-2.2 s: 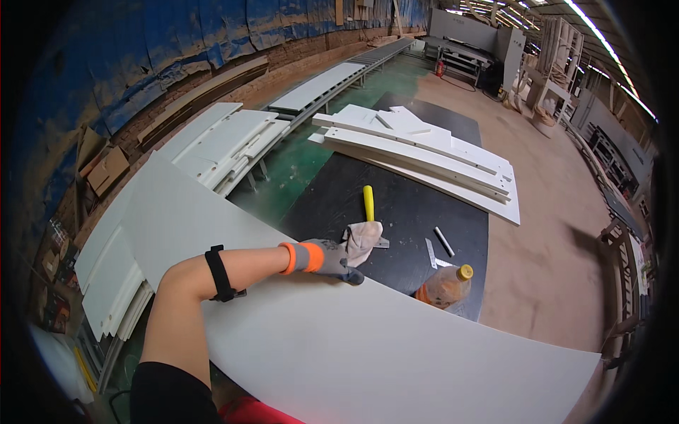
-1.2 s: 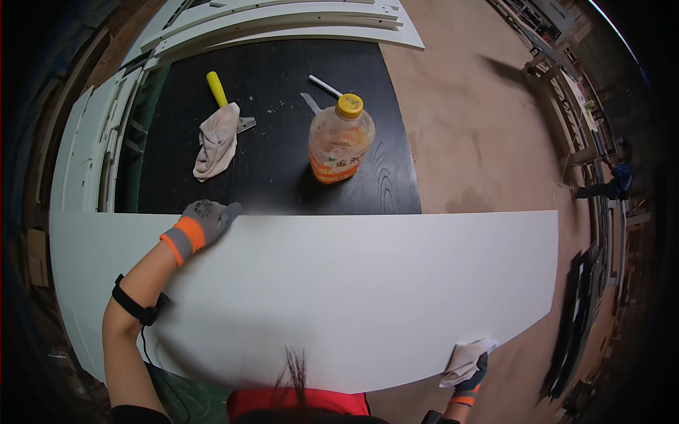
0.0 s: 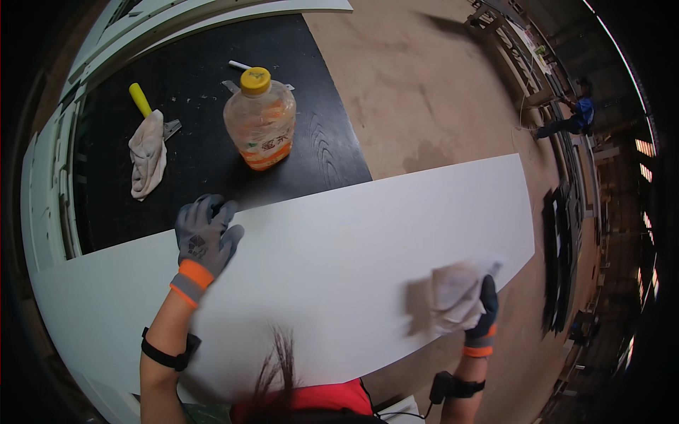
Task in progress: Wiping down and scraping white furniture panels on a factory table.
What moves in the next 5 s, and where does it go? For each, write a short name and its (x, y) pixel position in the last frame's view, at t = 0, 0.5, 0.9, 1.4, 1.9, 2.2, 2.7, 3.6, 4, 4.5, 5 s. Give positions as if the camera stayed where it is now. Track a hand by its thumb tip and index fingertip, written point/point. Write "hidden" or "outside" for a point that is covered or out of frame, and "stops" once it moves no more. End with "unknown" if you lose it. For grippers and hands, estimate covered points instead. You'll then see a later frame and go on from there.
white cloth: (458, 297) (400, 278) (448, 305) (493, 328) (518, 345) (514, 337) (540, 291) (532, 313) (543, 284) (510, 264) (523, 244)
stained beige rag: (147, 154) (147, 154) (138, 176) (304, 253) (409, 281) (350, 191) (524, 280) (529, 225) (492, 283) (485, 155) (453, 158)
left hand: (233, 228)/(230, 207) (168, 169)/(140, 147) (125, 199)/(112, 180) (320, 287)/(311, 248) (406, 286)/(412, 262) (364, 197)/(349, 169) (509, 290)/(511, 283) (528, 228)/(531, 223) (497, 302)/(496, 300) (493, 145)/(486, 128) (465, 139)/(454, 132)
right hand: (489, 283)/(472, 270) (432, 259)/(407, 244) (478, 296)/(460, 279) (509, 329)/(507, 314) (531, 349)/(528, 337) (527, 337)/(524, 327) (554, 292)/(549, 281) (532, 309)/(534, 307) (552, 285)/(548, 278) (506, 276)/(517, 257) (519, 256)/(529, 243)

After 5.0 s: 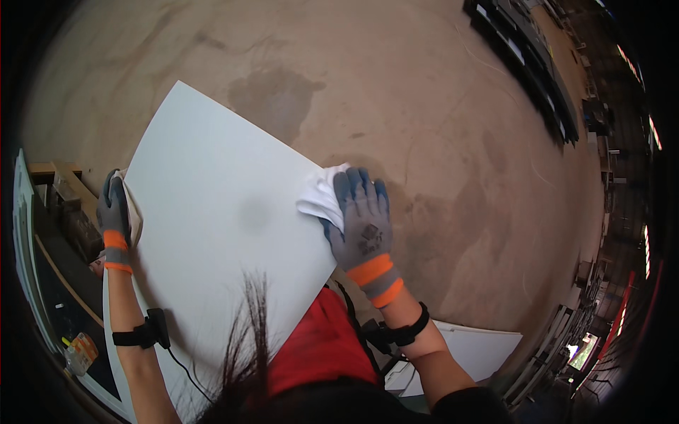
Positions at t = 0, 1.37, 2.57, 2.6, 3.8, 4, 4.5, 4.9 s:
white cloth: (324, 196) (418, 250) (155, 157) (170, 128) (130, 211) (156, 121) (159, 134) (210, 158)
stained beige rag: (129, 209) (133, 209) (135, 296) (134, 299) (136, 301) (134, 306) (137, 312) (139, 324)
left hand: (114, 181)/(115, 174) (116, 179)/(115, 174) (106, 280)/(109, 277) (106, 281)/(109, 279) (107, 280)/(109, 278) (104, 285)/(107, 282) (112, 292)/(116, 290) (121, 316)/(115, 307)
right hand: (328, 226)/(343, 181) (426, 239)/(423, 236) (160, 170)/(158, 131) (170, 147)/(172, 111) (134, 226)/(128, 190) (161, 134)/(158, 101) (175, 144)/(158, 109) (246, 165)/(202, 133)

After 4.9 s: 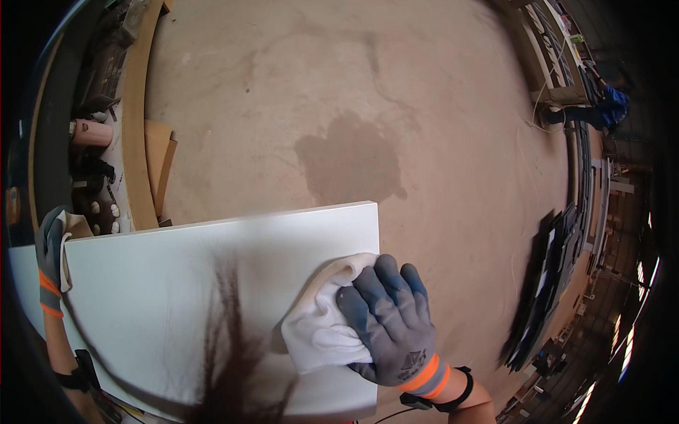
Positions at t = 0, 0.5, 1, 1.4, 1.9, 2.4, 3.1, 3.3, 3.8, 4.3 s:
white cloth: (324, 316) (341, 281) (314, 239) (142, 241) (128, 265) (79, 297) (71, 320) stops
stained beige rag: (70, 244) (65, 245) (66, 241) (66, 241) (72, 239) (28, 270) (25, 259) hidden hidden hidden
left hand: (57, 232)/(58, 214) (54, 231)/(54, 215) (55, 216)/(60, 206) (56, 211)/(62, 204) (68, 209)/(68, 190) (33, 274)/(26, 259) (37, 274)/(29, 259) unknown
right hand: (346, 349)/(346, 291) (363, 318)/(367, 246) (341, 292)/(347, 211) (111, 293)/(94, 235) (141, 301)/(111, 245) (83, 338)/(58, 288) unknown

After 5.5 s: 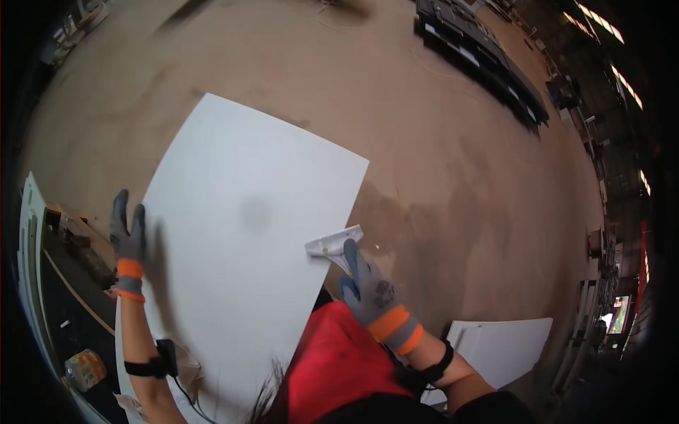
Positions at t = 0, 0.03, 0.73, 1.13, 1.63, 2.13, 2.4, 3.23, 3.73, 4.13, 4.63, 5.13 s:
yellow-handled scraper: (342, 257) (342, 254) (348, 221) (359, 193) (359, 190) (367, 189) (369, 188) (353, 171) (317, 153) (292, 140) (283, 134) (253, 122)
left hand: (136, 210)/(125, 194) (132, 209)/(120, 195) (133, 222)/(132, 222) (133, 224)/(132, 222) (131, 230)/(130, 226) (132, 228)/(132, 228) (136, 231)/(132, 230) (135, 247)/(133, 243) (140, 237)/(140, 241) (143, 231)/(143, 238) stops
right hand: (340, 286)/(352, 243) (341, 281)/(353, 239) (345, 232)/(357, 210) (358, 200)/(366, 184) (361, 198)/(365, 185) (375, 209)/(374, 176) (385, 200)/(376, 173) (376, 185)/(359, 162) (339, 159)/(323, 142) (314, 140)/(299, 127) (303, 135)/(287, 120) (270, 116)/(252, 106)

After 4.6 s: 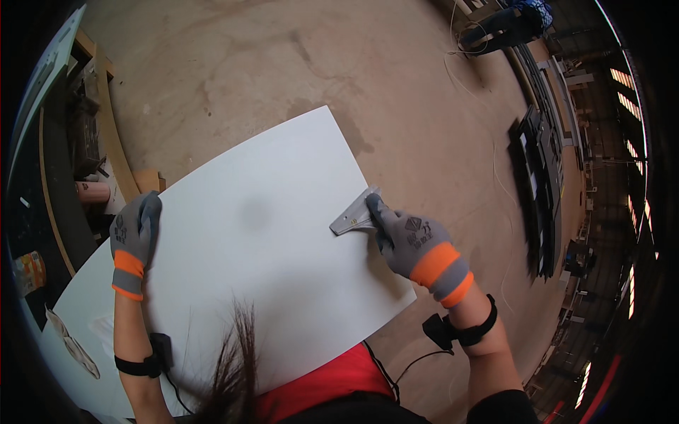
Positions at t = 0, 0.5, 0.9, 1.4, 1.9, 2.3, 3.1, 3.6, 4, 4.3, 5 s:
white cloth: (104, 331) (104, 331) (104, 331) (104, 331) (104, 331) (104, 331) (104, 331) (120, 353) (109, 356) (127, 360) (173, 392)
yellow-handled scraper: (367, 218) (346, 176) (331, 140) (333, 138) (310, 160) (345, 144) (259, 175) (203, 207) (174, 221) (171, 226) (113, 263)
left hand: (153, 202)/(150, 198) (151, 204)/(150, 198) (153, 206)/(152, 203) (155, 204)/(154, 204) (153, 204)/(154, 211) (154, 212)/(154, 214) (139, 236)/(127, 198) (166, 366)/(120, 354) (138, 371)/(94, 362) (139, 346)/(101, 329) (99, 377)/(76, 373)
right hand: (384, 236)/(378, 199) (368, 188)/(356, 151) (353, 148)/(340, 120) (357, 141)/(339, 115) (337, 158)/(308, 136) (370, 144)/(341, 124) (284, 169)/(263, 159) (224, 198)/(213, 191) (189, 216)/(177, 206) (188, 225)/(171, 212) (119, 267)/(114, 253)

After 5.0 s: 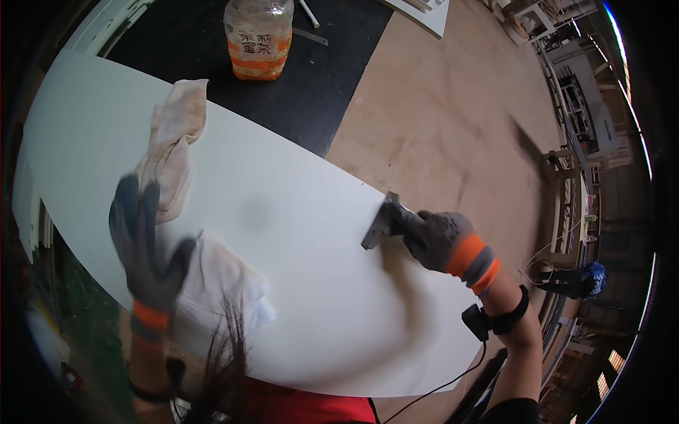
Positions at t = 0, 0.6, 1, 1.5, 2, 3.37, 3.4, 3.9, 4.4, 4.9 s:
stained beige rag: (172, 148) (107, 136) (110, 152) (134, 187) (225, 214) (238, 390) (234, 384) (219, 412) (188, 406) (209, 397)
yellow-handled scraper: (393, 224) (346, 196) (341, 183) (300, 156) (200, 81) (432, 374) (432, 375) (375, 382) (342, 376) (188, 325)
left hand: (188, 237)/(149, 183) (114, 174)/(111, 145) (112, 200)/(105, 167) (140, 247)/(132, 212) (242, 281)/(245, 247) (237, 415)/(208, 399) (229, 413)/(203, 398) outside/(191, 422) outside/(168, 413) outside/(220, 417)
right hand: (412, 240)/(406, 223) (369, 210)/(360, 196) (366, 200)/(354, 184) (329, 166)/(317, 149) (216, 84)/(215, 75) (452, 373)/(441, 369) (449, 379)/(440, 377) (396, 390)/(378, 379) (363, 383)/(351, 376) (208, 336)/(198, 321)

